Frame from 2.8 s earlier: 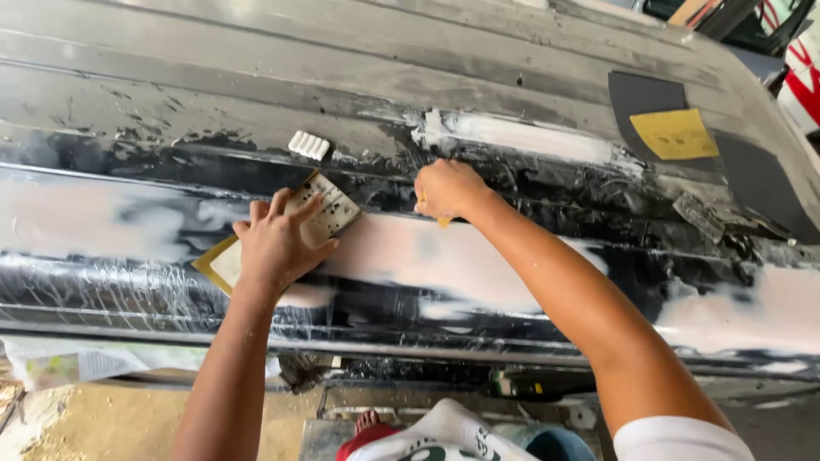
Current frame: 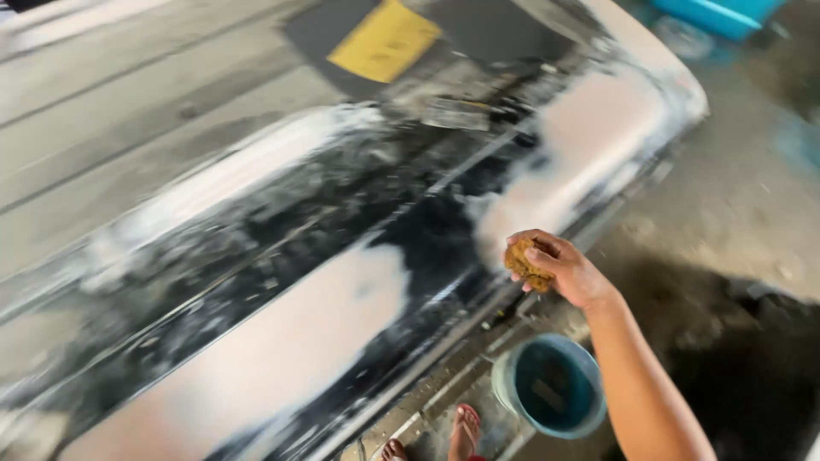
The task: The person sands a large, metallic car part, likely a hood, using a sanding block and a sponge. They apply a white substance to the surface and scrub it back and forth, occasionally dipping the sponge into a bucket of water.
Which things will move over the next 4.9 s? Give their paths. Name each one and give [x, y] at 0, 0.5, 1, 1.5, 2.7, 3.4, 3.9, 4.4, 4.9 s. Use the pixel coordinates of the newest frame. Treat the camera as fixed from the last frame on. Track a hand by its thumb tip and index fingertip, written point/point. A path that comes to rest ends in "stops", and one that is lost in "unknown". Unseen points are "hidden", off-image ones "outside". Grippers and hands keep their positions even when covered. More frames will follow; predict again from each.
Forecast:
white sanding block with yellow-backed sandpaper: hidden [157, 231] [276, 158] [264, 156] [306, 150] [241, 180] [313, 145] [262, 146] [270, 148]
yellow-brown sponge: [528, 262] [204, 161] [420, 139] [416, 138] [417, 143] stops
left hand: [128, 398]/[79, 357] [237, 211]/[220, 189] [327, 161]/[320, 133] [319, 156]/[313, 133] [358, 154]/[351, 126] [301, 176]/[291, 148] [363, 153]/[355, 123] [312, 136]/[295, 114] [324, 141]/[309, 117]
right hand: [528, 252]/[513, 241] [190, 172]/[192, 152] [412, 147]/[410, 123] [409, 144]/[408, 120] [409, 153]/[407, 126] stops

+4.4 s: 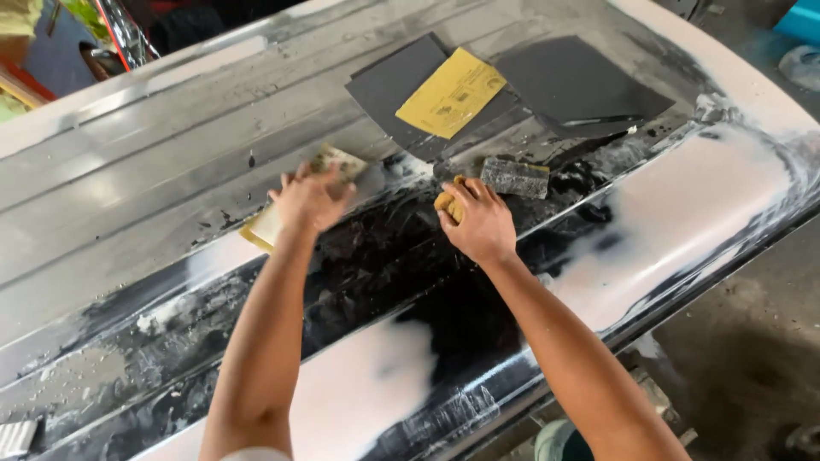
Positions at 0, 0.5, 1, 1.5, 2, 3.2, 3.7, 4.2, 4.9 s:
white sanding block with yellow-backed sandpaper: [304, 197] [310, 200] [264, 222] [300, 226] [256, 261] [131, 292] [219, 285] [287, 236] [121, 320]
yellow-brown sponge: [451, 204] [453, 205] [452, 202] [452, 202] [455, 202] [464, 198] [467, 196] [465, 199] [453, 200]
left hand: [352, 190]/[340, 165] [362, 197]/[352, 171] [317, 211]/[302, 185] [352, 231]/[346, 201] [312, 266]/[305, 231] [192, 283]/[190, 251] [270, 305]/[269, 264] [336, 235]/[325, 206] [185, 284]/[167, 260]
right hand: [443, 210]/[446, 186] [447, 213]/[448, 189] [446, 210]/[448, 187] [446, 211]/[450, 185] [450, 210]/[453, 184] [456, 203]/[461, 180] [459, 203]/[462, 178] [459, 203]/[461, 178] [448, 213]/[448, 186]

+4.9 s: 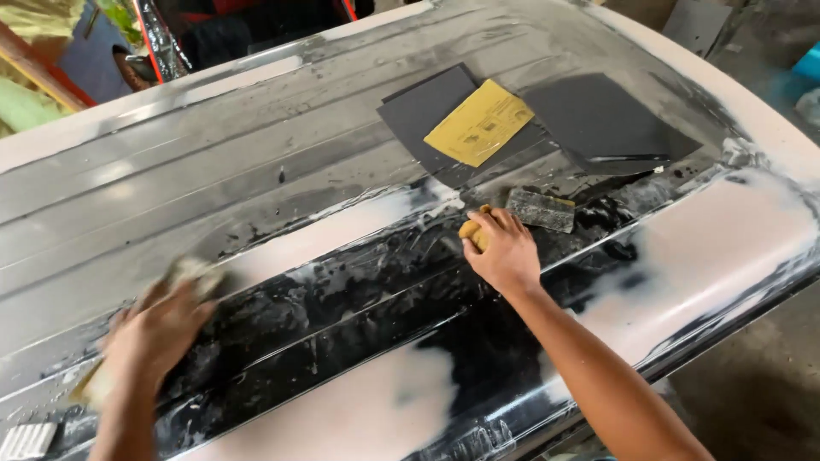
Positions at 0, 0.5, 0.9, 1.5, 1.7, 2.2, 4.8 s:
white sanding block with yellow-backed sandpaper: [146, 333] [219, 294] [290, 263] [203, 308] [205, 310] [276, 318] hidden
yellow-brown sponge: [477, 230] [529, 213] [345, 209] [440, 202] [479, 236] [496, 242] [496, 242]
left hand: [210, 300]/[193, 274] [268, 273]/[260, 250] [356, 252]/[347, 227] [279, 274]/[253, 243] [265, 284]/[232, 252] [267, 294]/[246, 246] unknown
right hand: [469, 242]/[471, 216] [514, 220]/[517, 194] [332, 218]/[328, 198] [426, 211]/[428, 191] [470, 247]/[468, 229] [295, 368]/[273, 299] unknown

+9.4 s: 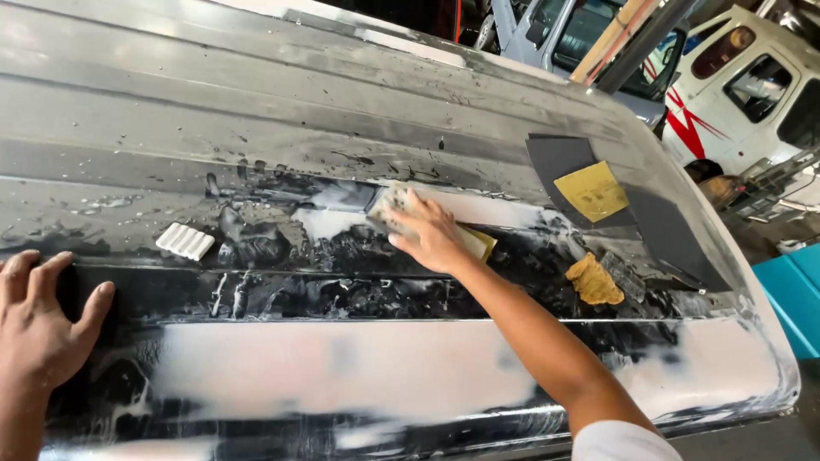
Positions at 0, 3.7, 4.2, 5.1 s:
white sanding block with yellow-backed sandpaper: [430, 225] [518, 274] [546, 240] [488, 220]
right hand: [398, 224]/[390, 199] [492, 239]/[503, 228] [509, 204]/[515, 195] [450, 199]/[449, 180]

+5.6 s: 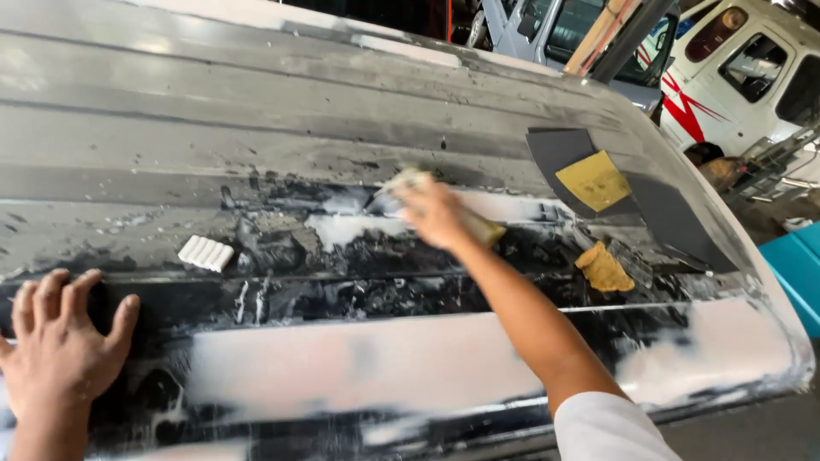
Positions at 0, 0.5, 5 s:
white sanding block with yellow-backed sandpaper: [443, 210] [395, 218] [493, 203]
right hand: [404, 206]/[392, 186] [355, 230]/[340, 214] [447, 205]/[427, 192]

